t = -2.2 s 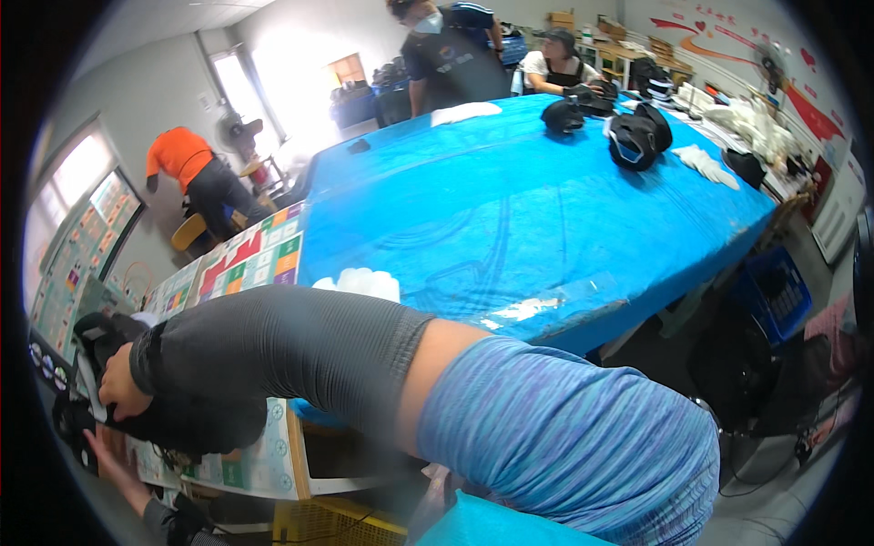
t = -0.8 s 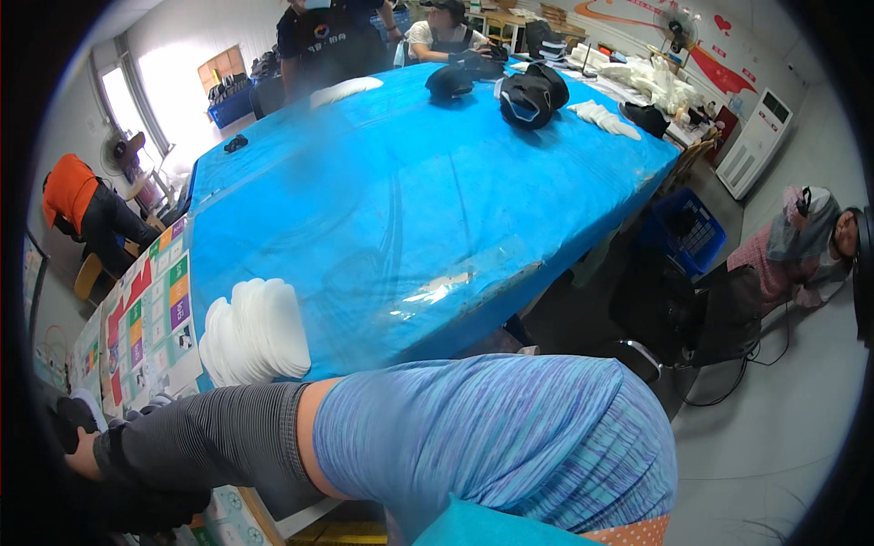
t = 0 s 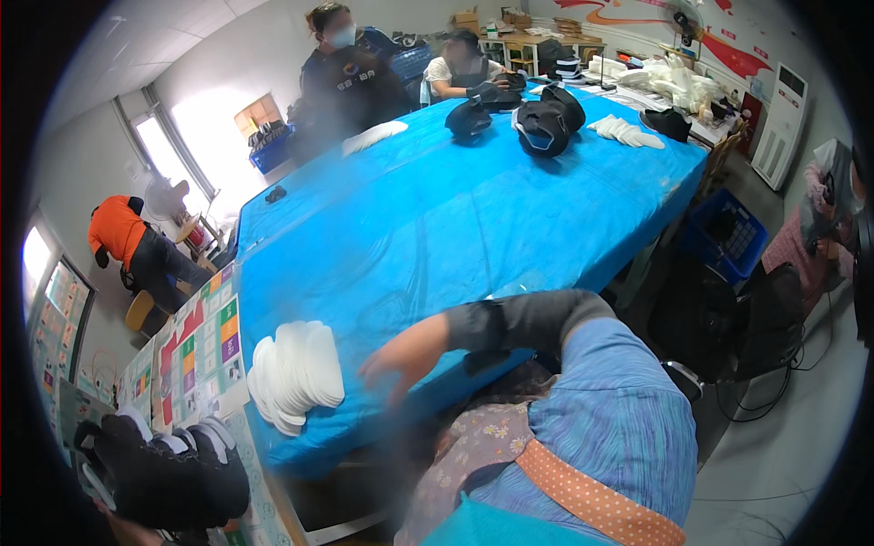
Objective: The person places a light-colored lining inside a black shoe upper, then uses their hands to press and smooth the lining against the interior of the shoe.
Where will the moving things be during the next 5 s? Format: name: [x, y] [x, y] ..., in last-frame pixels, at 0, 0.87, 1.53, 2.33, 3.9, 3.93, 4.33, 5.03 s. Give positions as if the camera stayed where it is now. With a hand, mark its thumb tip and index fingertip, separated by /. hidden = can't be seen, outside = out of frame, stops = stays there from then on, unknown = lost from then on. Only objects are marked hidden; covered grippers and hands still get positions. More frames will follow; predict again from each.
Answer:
left hand: [351, 361]/[328, 321] [355, 350]/[339, 321] [391, 341]/[387, 332] [410, 348]/[410, 340] [399, 350]/[400, 342] [399, 350]/[400, 342] [400, 348]/[397, 342] [403, 342]/[398, 340]
right hand: [394, 406]/[369, 393] [474, 321]/[473, 301] [508, 328]/[518, 290] [537, 329]/[531, 286] [533, 318]/[534, 288] [534, 306]/[536, 278] [533, 169]/[538, 161] [535, 151]/[540, 150]

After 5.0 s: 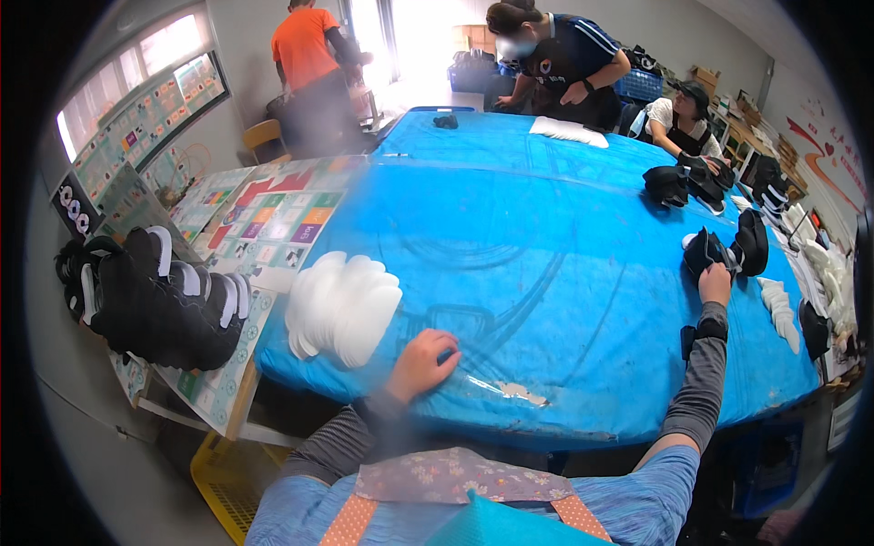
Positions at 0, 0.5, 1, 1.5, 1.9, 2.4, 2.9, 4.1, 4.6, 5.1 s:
black shoe upper with white toe lining: [709, 257] [660, 290] [483, 324] [479, 320] [489, 346] [493, 355] [494, 354] [496, 341] stops
white oval lining piece: hidden hidden hidden hidden hidden hidden [352, 307] [350, 317] [443, 385] [451, 398]
left hand: [456, 357]/[453, 352] [458, 355]/[455, 350] [457, 366]/[433, 305] [437, 329]/[421, 299] [432, 363]/[423, 329] [371, 333]/[346, 303] [351, 318]/[339, 311] [347, 333]/[339, 332] [399, 413]/[401, 437] [409, 436]/[380, 329]
right hand: [702, 268]/[708, 270] [690, 250]/[711, 257] [481, 293]/[475, 261] [542, 364]/[563, 322] [569, 387]/[578, 362] [574, 392]/[587, 372] [576, 396]/[584, 380] [590, 401]/[595, 388] [553, 387]/[535, 361] [512, 389]/[500, 374]

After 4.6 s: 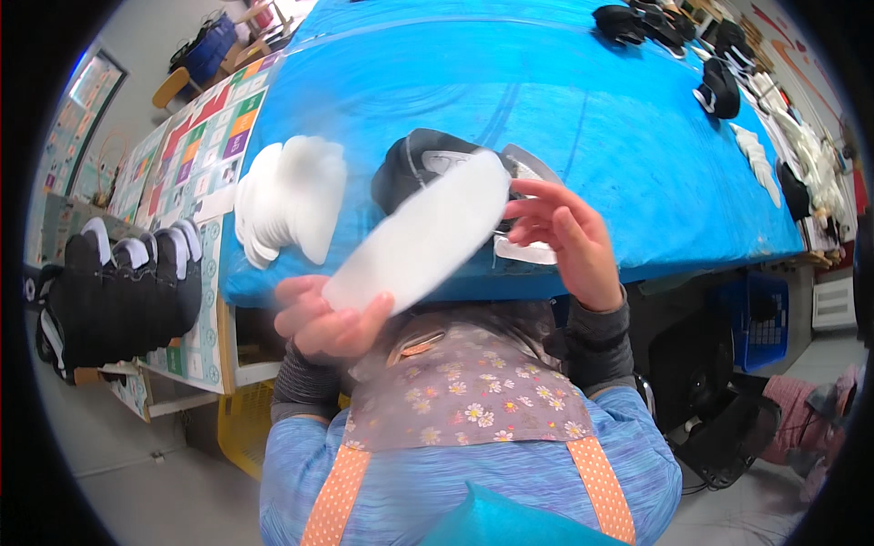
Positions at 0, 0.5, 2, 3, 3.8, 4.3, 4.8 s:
black shoe upper with white toe lining: [457, 180] [457, 180] [457, 180] [472, 217] [479, 234] stops
white oval lining piece: [418, 235] [431, 245] [483, 197] [509, 185] [409, 200] [405, 194] [402, 194]
left hand: [377, 286]/[388, 312] [395, 305]/[328, 190] [471, 212]/[476, 168] [410, 193]/[406, 144] [388, 224]/[399, 161] stops
right hand: [547, 210]/[518, 185] [501, 219]/[481, 205] [467, 258]/[512, 214] [518, 247]/[569, 172] [427, 251]/[457, 192] [422, 246]/[451, 191] [418, 246]/[448, 191]

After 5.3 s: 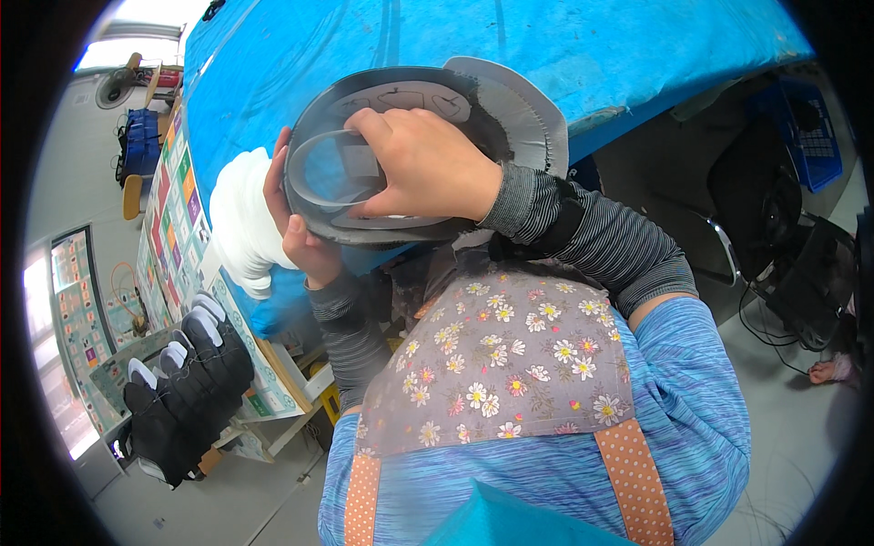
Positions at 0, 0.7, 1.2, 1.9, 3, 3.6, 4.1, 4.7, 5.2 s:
black shoe upper with white toe lining: [417, 156] [414, 157] [410, 162] [412, 165] [415, 174] [415, 166] [411, 163] [413, 155] [416, 170]
white oval lining piece: [305, 169] [301, 171] [293, 188] [299, 195] [302, 207] [305, 195] [299, 185] [297, 174] [312, 169]
left hand: [299, 216]/[281, 143] [296, 215]/[275, 145] [299, 181]/[280, 142] [303, 177]/[292, 148] [312, 178]/[292, 180] [297, 172]/[289, 174] [266, 178]/[291, 139] [266, 186]/[287, 138] [266, 174]/[288, 139]

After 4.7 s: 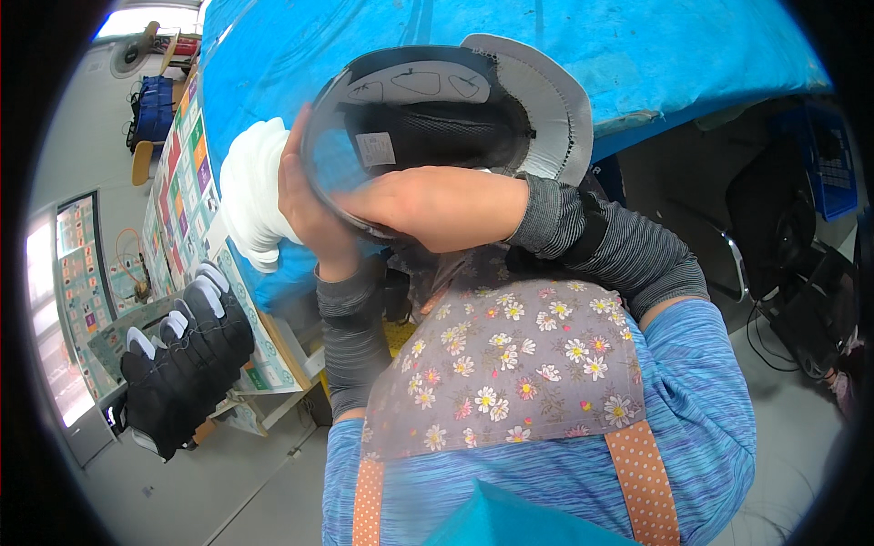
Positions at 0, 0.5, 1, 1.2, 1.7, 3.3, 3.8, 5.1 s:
black shoe upper with white toe lining: [440, 136] [442, 152] [446, 160] [458, 162] [434, 183] [441, 172] [437, 185] [402, 202]
white oval lining piece: [314, 147] [331, 143] [348, 70] [356, 80] [354, 90] [406, 60] [407, 89] [379, 87]
left hand: [280, 159]/[306, 109] [282, 145]/[307, 110] [342, 119]/[319, 96] [355, 110]/[327, 79] [342, 113]/[339, 88] [359, 74]/[356, 54] [351, 113]/[368, 84] [344, 93]/[359, 69]
right hand: [390, 227]/[342, 211] [347, 88]/[334, 79] [387, 45]/[397, 39] [372, 66]/[374, 54] [384, 71]/[390, 54] [452, 71]/[436, 42] [445, 90]/[402, 62] [408, 88]/[392, 78]

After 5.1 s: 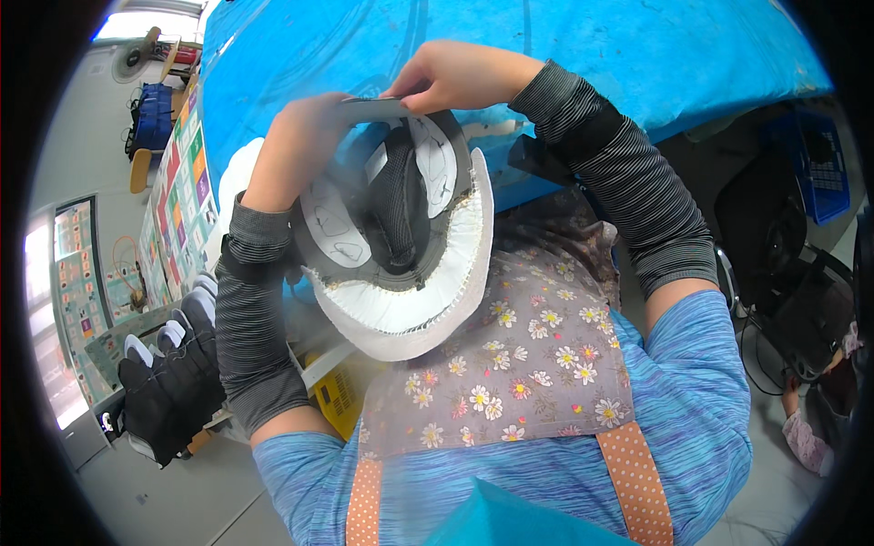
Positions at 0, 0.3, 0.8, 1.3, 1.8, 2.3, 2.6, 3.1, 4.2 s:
black shoe upper with white toe lining: [396, 221] [380, 224] [393, 243] [408, 245] [415, 238] [421, 238] [421, 224] [413, 203] [417, 198]
white oval lining piece: [374, 111] [372, 112] [374, 133] [376, 131] [370, 134] [364, 133] [360, 120] [362, 119] [388, 131]
left hand: [341, 116]/[356, 92] [346, 115]/[352, 98] [349, 136]/[350, 119] [362, 133]/[362, 121] [348, 141]/[341, 129] [345, 145]/[341, 140] [346, 144]/[339, 144] [333, 153]/[328, 143] [337, 182]/[332, 173]
right hand: [402, 112]/[387, 102] [400, 109]/[394, 104] [400, 124]/[394, 121] [406, 128]/[407, 125] [398, 131]/[403, 118] [387, 127]/[389, 120] [375, 115]/[384, 108] [399, 115]/[411, 108] [452, 125]/[452, 113]

